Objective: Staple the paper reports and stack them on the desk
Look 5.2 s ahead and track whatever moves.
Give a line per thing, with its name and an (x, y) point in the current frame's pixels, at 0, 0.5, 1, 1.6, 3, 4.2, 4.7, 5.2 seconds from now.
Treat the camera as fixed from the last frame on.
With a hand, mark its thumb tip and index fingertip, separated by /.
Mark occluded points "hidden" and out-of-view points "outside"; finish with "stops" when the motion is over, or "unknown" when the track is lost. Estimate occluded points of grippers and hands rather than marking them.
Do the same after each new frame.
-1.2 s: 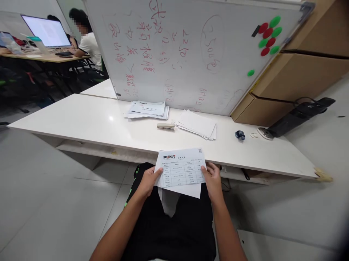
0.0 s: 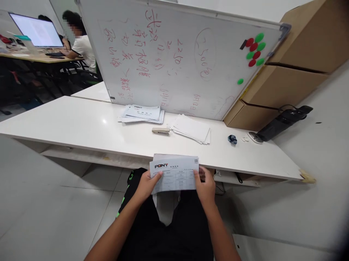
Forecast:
paper report with PONY cover: (174, 173) (175, 155) (176, 157) (175, 155) (177, 136) (185, 136) (188, 142) (188, 142)
left hand: (163, 172)/(163, 169) (163, 148)/(164, 147) (163, 149)/(164, 147) (163, 147)/(163, 147) (161, 138)/(162, 135) (162, 131)/(163, 126) (160, 132)/(163, 127) (161, 132)/(164, 129)
right hand: (196, 170)/(198, 168) (199, 139)/(202, 133) (198, 138)/(200, 136) (205, 137)/(203, 137) (194, 137)/(194, 131) (190, 142)/(192, 143) (197, 147)/(199, 146) (193, 146)/(195, 146)

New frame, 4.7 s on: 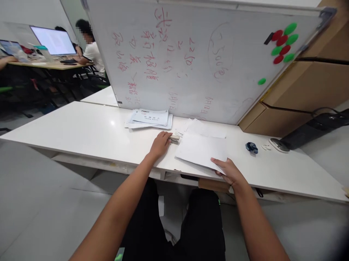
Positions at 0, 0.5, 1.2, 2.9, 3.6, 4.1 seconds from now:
paper report with PONY cover: (202, 152) (202, 152) (200, 153) (211, 151) (213, 150) hidden
left hand: (170, 140)/(173, 135) (170, 140)/(174, 137) (171, 142)/(175, 138) (182, 127)/(180, 125) (183, 128)/(182, 129) (185, 135)/(184, 134)
right hand: (212, 158)/(214, 157) (208, 158)/(210, 156) (208, 160)/(210, 159) (215, 161)/(218, 159) (220, 161)/(223, 159) unknown

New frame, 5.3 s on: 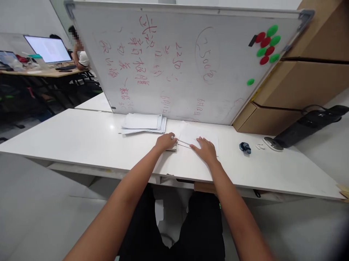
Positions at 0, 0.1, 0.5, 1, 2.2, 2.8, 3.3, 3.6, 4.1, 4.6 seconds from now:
paper report with printed tables: (195, 136) (195, 136) (197, 136) (195, 137) (191, 133) (194, 126) (215, 121) (219, 120) (235, 127) (234, 137)
left hand: (177, 139)/(175, 137) (177, 139)/(174, 137) (177, 139)/(175, 136) (177, 139)/(176, 138) (194, 120)/(191, 130) (200, 127)/(194, 133) (193, 140)/(194, 136) (193, 147)/(193, 139) (196, 146)/(192, 142) (206, 152)/(204, 146)
right hand: (191, 145)/(196, 139) (193, 144)/(196, 140) (194, 144)/(196, 141) (192, 145)/(195, 141) (199, 140)/(196, 138) (199, 141)/(197, 135) (214, 139)/(215, 130) (216, 139)/(219, 129) (230, 139)/(228, 135) (232, 143)/(232, 139)

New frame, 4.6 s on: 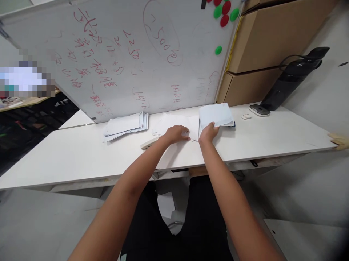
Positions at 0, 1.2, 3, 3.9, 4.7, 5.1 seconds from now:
paper report with printed tables: (215, 116) (216, 116) (190, 172) (251, 165) (199, 168) (214, 163)
left hand: (190, 138)/(188, 133) (186, 131)/(185, 132) (181, 186)/(185, 183) unknown
right hand: (214, 122)/(214, 118) (214, 122)/(214, 119) (193, 191)/(191, 170) (267, 185)/(269, 171) (226, 175)/(215, 160) (211, 190)/(212, 168)

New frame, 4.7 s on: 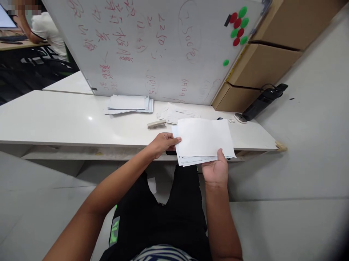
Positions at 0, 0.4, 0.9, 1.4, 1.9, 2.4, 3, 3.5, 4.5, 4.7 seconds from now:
paper report with printed tables: (204, 141) (216, 137) (177, 134) (178, 130) (182, 131) (201, 147) (181, 147) (180, 150) (177, 147) (179, 151)
beige stapler: (156, 125) (156, 125) (156, 125) (156, 125) (156, 125) (157, 128) (159, 132) hidden hidden hidden
left hand: (184, 139)/(178, 142) (178, 135)/(173, 129) (164, 137)/(166, 136) (165, 130)/(164, 128) (170, 131)/(169, 130) (165, 123)/(161, 119) (162, 122)/(160, 128) (166, 122)/(162, 121) (169, 125)/(164, 120) (165, 120)/(163, 119)
right hand: (221, 147)/(214, 138) (213, 152)/(211, 143) (172, 156)/(169, 142) (191, 130)/(191, 126) (189, 134)/(190, 127) (204, 155)/(204, 153) (189, 152)/(189, 152) (187, 156)/(187, 153) (182, 151)/(182, 150) (189, 157)/(189, 154)

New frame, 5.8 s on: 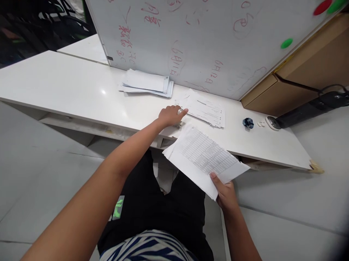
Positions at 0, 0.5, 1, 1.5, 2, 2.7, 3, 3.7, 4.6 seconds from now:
paper report with printed tables: (204, 159) (205, 105) (147, 84) (148, 81) stops
beige stapler: (177, 125) hidden hidden hidden hidden hidden (165, 104) (159, 106) (159, 106)
left hand: (188, 110)/(181, 109) (184, 116)/(181, 109) (183, 113)/(179, 113) (175, 107)/(170, 113) (164, 97)/(160, 105) (164, 97)/(161, 106) (164, 97)/(161, 106) (190, 110)/(188, 101) (180, 112)/(179, 101)
right hand: (212, 172)/(213, 161) (209, 122)/(213, 116) (156, 80)/(162, 77) (196, 115)/(198, 109) stops

